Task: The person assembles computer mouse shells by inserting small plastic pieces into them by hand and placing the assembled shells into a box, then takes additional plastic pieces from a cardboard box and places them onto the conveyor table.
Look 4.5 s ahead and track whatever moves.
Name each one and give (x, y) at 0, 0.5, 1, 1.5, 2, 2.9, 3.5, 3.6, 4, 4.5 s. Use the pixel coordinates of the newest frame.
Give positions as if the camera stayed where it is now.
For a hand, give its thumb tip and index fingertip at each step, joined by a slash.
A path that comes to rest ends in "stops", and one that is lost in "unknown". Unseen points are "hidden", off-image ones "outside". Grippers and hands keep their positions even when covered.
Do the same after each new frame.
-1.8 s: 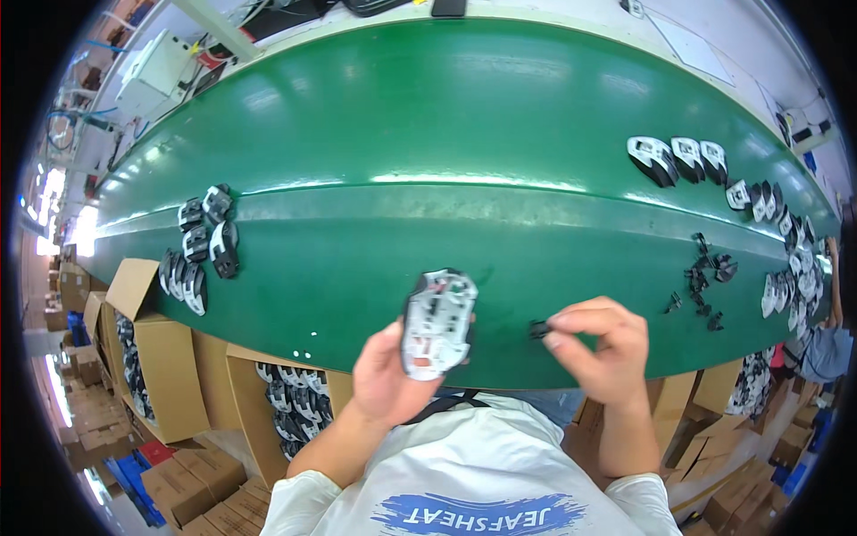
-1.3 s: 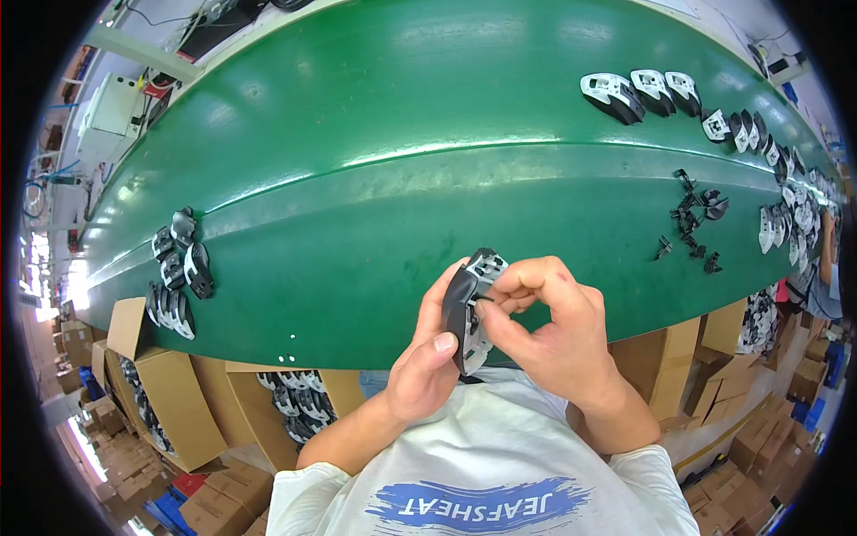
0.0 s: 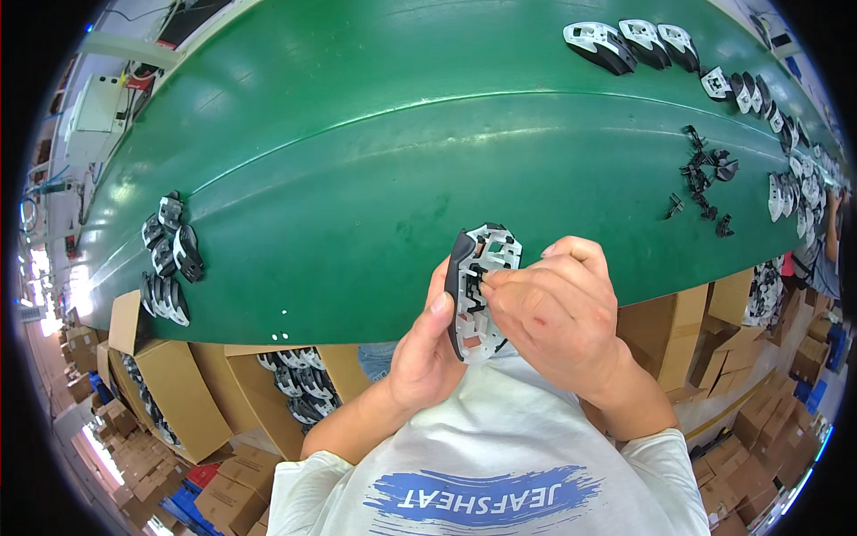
black and white mouse shell: (482, 292) (477, 298) (475, 302) (487, 297) (488, 297) (432, 335) (290, 417) (310, 413) hidden hidden
small black plastic piece: (475, 285) (468, 292) (471, 295) (487, 290) (467, 305) (430, 330) hidden hidden hidden hidden
left hand: (440, 296)/(476, 249) (430, 291)/(475, 245) (442, 300)/(474, 249) (455, 309)/(475, 242) (472, 315)/(473, 246) (369, 320)/(445, 272) (289, 422)/(287, 400) (313, 413)/(305, 401) (329, 413)/(303, 411) (284, 161)/(276, 133)
right hand: (504, 295)/(502, 294) (485, 335)/(487, 279) (487, 346)/(483, 282) (511, 357)/(495, 328) (514, 345)/(492, 324) (563, 272)/(555, 257) (548, 242)/(545, 229) (543, 230)/(539, 217) (520, 256)/(514, 246) (684, 219)/(695, 205)

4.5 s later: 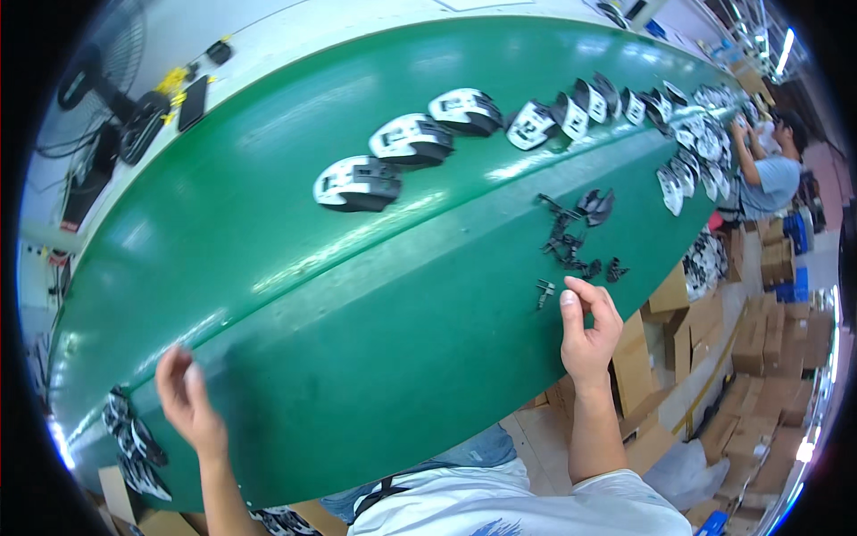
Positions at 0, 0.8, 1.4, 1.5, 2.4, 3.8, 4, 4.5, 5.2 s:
black and white mouse shell: (356, 185) (334, 395) (385, 430) (395, 444) (394, 466) (371, 503) (379, 506) (388, 491) (394, 493)
small black plastic piece: (545, 292) (500, 328) (437, 425) (423, 456) (384, 447) (386, 504) (386, 497) (389, 484) (387, 493)
left hand: (190, 371)/(175, 345) (277, 386)/(327, 357) (341, 422)/(382, 394) (354, 420)/(401, 400) (334, 434)/(359, 406) (334, 502)/(344, 444) (354, 514)/(361, 455) (347, 480)/(368, 426) (350, 471)/(384, 426)
right hand: (563, 297)/(571, 277) (506, 338)/(509, 334) (449, 424)/(444, 418) (436, 440)/(432, 431) (389, 449)/(396, 441) (406, 502)/(407, 495) (400, 487)/(400, 486) (410, 477)/(406, 475) (420, 487)/(406, 480)

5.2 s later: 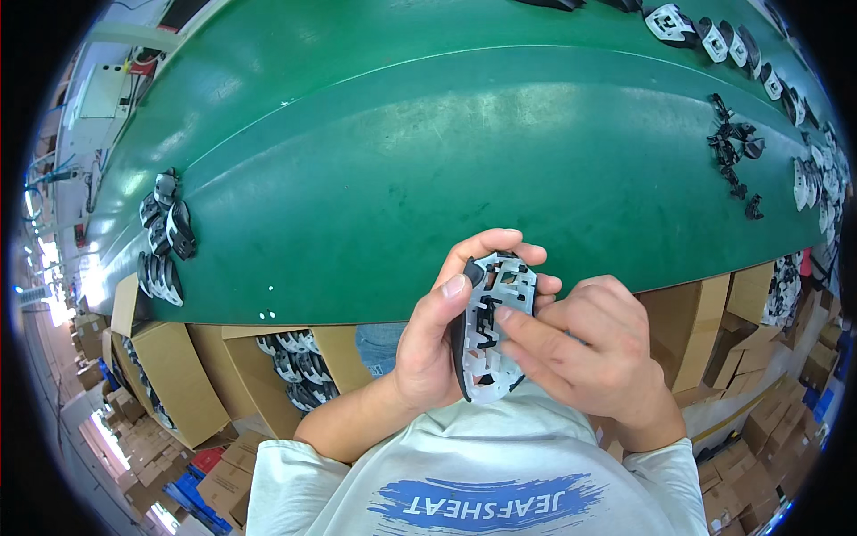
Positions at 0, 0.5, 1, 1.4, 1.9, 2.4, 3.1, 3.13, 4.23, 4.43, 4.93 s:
black and white mouse shell: (494, 327) (490, 322) (481, 318) (483, 316) (479, 312) (472, 311) (272, 390) (280, 393) hidden hidden hidden
black and white mouse shell: (552, 3) (552, 3) (552, 3) (552, 3) (552, 3) (552, 3) (552, 3) (552, 3) (552, 3) (552, 3) outside
small black plastic piece: (486, 322) (482, 314) (479, 311) (477, 308) (474, 305) (472, 304) hidden hidden hidden hidden hidden
left hand: (450, 269)/(510, 231) (443, 289)/(501, 224) (457, 372)/(489, 272) (478, 357)/(493, 269) (411, 259)/(481, 205) (404, 256)/(487, 205) (273, 391)/(269, 367) (282, 390)/(273, 371) (205, 169)/(194, 151) (396, 35)/outside (367, 2)/outside
right hand: (516, 338)/(514, 314) (515, 380)/(502, 356) (493, 398)/(482, 362) (491, 386)/(479, 355) (522, 376)/(514, 358) (519, 382)/(502, 386) (643, 201)/(631, 181) (635, 199)/(623, 180) (651, 237)/(650, 220) (640, 226)/(640, 211) (756, 222)/(763, 216)

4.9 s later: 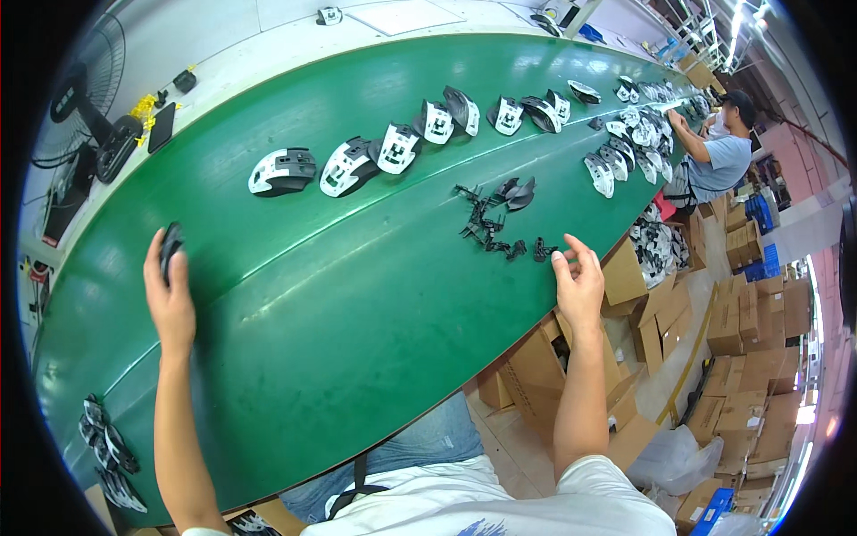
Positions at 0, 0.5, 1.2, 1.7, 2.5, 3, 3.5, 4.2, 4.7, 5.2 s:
black and white mouse shell: (170, 252) (245, 384) (310, 423) (343, 439) (360, 443) (366, 441) (367, 448) (353, 452) stops
small black plastic piece: (546, 251) (541, 239) (450, 321) (333, 445) (356, 446) (354, 442) (353, 448) (347, 448) (341, 445) (331, 446)
left hand: (178, 254)/(165, 232) (206, 393)/(226, 350) (257, 418)/(306, 389) (292, 429)/(340, 397) (316, 423)/(364, 410) (326, 427)/(374, 410) (325, 439)/(364, 409) (325, 447)/(346, 403) (311, 439)/(343, 397) (338, 462)/(339, 400)
right hand: (558, 255)/(565, 243) (544, 247)/(548, 242) (458, 324)/(462, 318) (350, 436)/(345, 431) (380, 436)/(369, 436) (379, 436)/(374, 433) (380, 444)/(371, 437) (387, 469)/(355, 442) (381, 470)/(352, 431) (387, 492)/(361, 468)

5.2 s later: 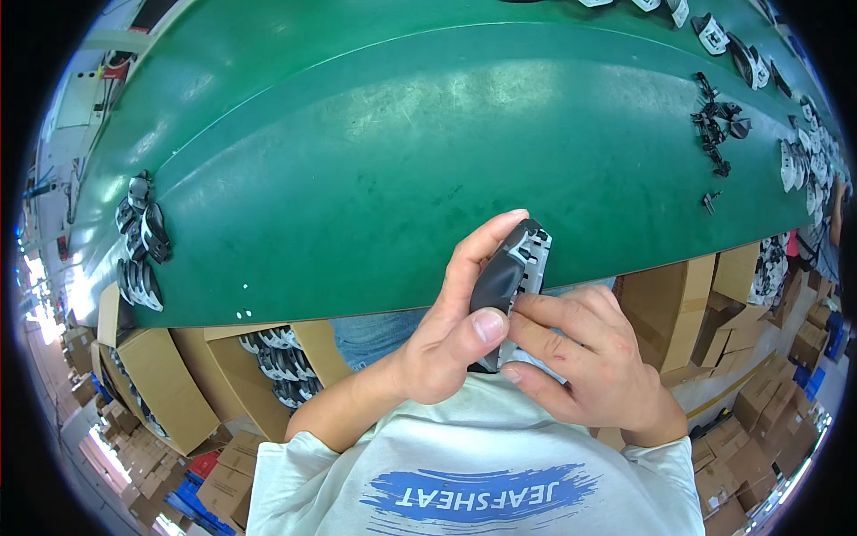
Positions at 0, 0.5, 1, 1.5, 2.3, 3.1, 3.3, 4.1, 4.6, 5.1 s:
black and white mouse shell: (510, 288) (502, 279) (472, 277) (396, 327) (255, 345) hidden hidden hidden hidden hidden
black and white mouse shell: outside outside outside outside outside outside outside (308, 12) (454, 225) (479, 240)
small black plastic piece: (489, 276) (478, 273) (466, 269) (392, 315) hidden hidden hidden hidden hidden hidden
small black plastic piece: (710, 201) (710, 201) (710, 201) (713, 198) (717, 194) (640, 194) (646, 202) (618, 195) (523, 271) (502, 267)
left hand: (492, 304)/(509, 217) (484, 298)/(499, 219) (366, 246)/(466, 191) (319, 302)/(423, 260) (262, 343)/(248, 344) (185, 281)/(161, 269) (323, 52)/(305, 9) outside (398, 194)/(477, 155) (422, 222)/(493, 183)
right hand: (512, 370)/(506, 325) (501, 367)/(496, 322) (542, 352)/(543, 323) (659, 230)/(665, 201) (718, 211)/(722, 196) (651, 206)/(655, 191) (653, 217)/(661, 203) (638, 203)/(644, 197) (549, 268)/(565, 253) (539, 263)/(544, 250)

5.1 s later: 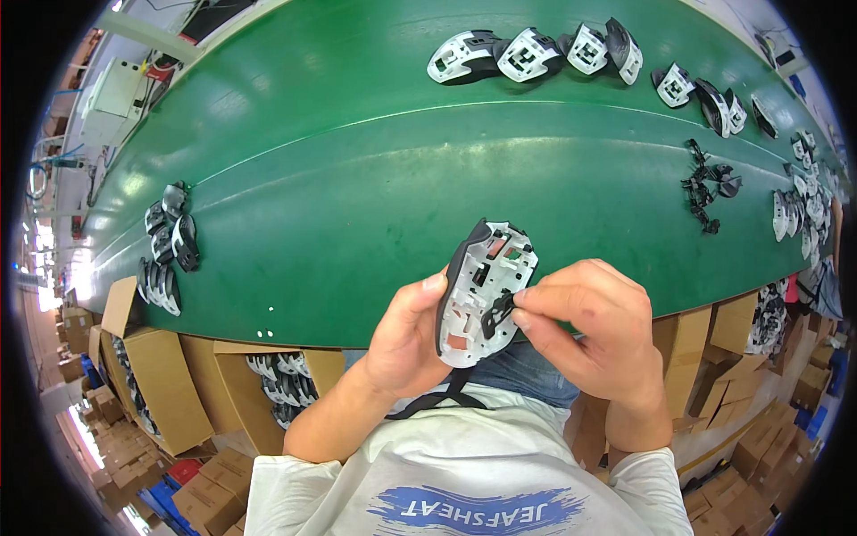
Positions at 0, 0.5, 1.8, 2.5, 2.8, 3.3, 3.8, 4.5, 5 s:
black and white mouse shell: (485, 292) (499, 310) (511, 316) (512, 322) (519, 330) (508, 327) (512, 319) (489, 298) (357, 328)
small black plastic piece: (498, 312) (495, 313) (513, 314) (512, 321) (522, 319) (500, 322) (492, 310) (482, 293) (355, 318)
left hand: (438, 272)/(497, 245) (457, 298)/(513, 266) (473, 294)/(523, 272) (485, 308)/(526, 278) (498, 320)/(528, 282) (481, 311)/(522, 278) (495, 336)/(518, 269) (436, 267)/(498, 244) (303, 310)/(369, 270)
right hand: (528, 312)/(531, 300) (535, 324)/(517, 305) (538, 324)/(540, 325) (535, 327)/(536, 327) (533, 333)/(534, 330) (512, 366)/(521, 320) (505, 382)/(504, 348) (512, 365)/(515, 336) (667, 269)/(669, 249)

